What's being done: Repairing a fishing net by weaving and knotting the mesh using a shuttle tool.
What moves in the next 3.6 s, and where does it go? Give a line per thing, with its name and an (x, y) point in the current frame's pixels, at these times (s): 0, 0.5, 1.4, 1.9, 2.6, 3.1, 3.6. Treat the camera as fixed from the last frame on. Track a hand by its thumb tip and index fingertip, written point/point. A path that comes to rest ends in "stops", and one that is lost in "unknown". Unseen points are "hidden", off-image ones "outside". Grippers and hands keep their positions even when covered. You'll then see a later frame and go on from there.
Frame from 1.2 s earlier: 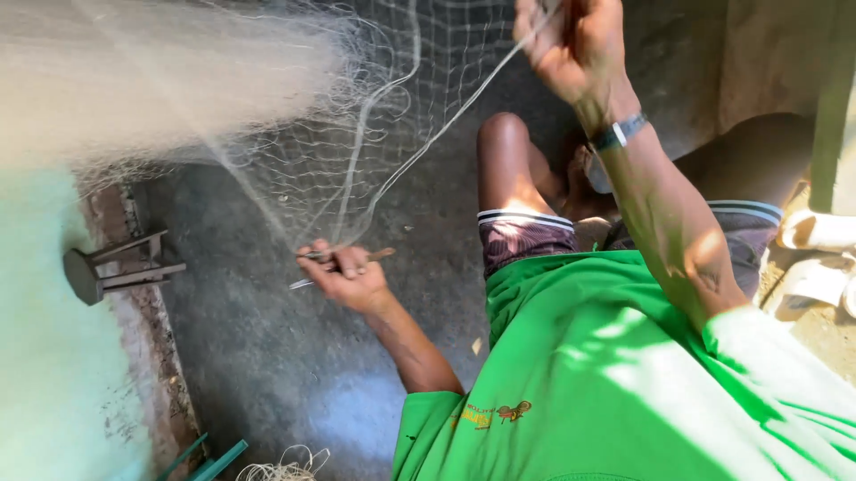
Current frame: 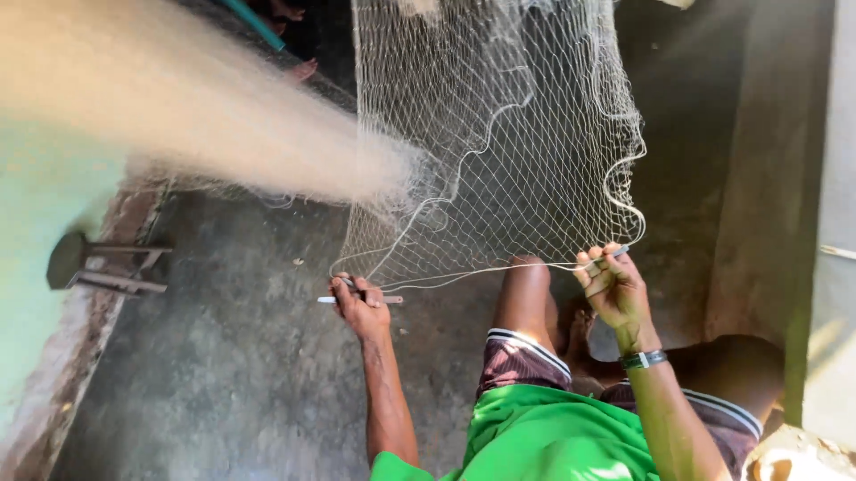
white mesh fishing net: (488, 147) (404, 142) (529, 189) (566, 175) (546, 202) (453, 210) (470, 172)
slim netting shuttle tool: (361, 299) (287, 319) (394, 278) (427, 276) (418, 288) (418, 306) (410, 304)
left hand: (335, 278)/(344, 276) (253, 300)/(267, 295) (379, 254)/(386, 253) (412, 253)/(421, 253) (404, 266)/(412, 265) (416, 288)/(426, 290) (405, 282)/(415, 284)
right hand: (607, 254)/(607, 246) (524, 256)/(524, 249) (654, 238)/(659, 223) (698, 229)/(705, 213) (684, 219)/(691, 206) (539, 213)/(463, 222) (512, 153)/(479, 145)

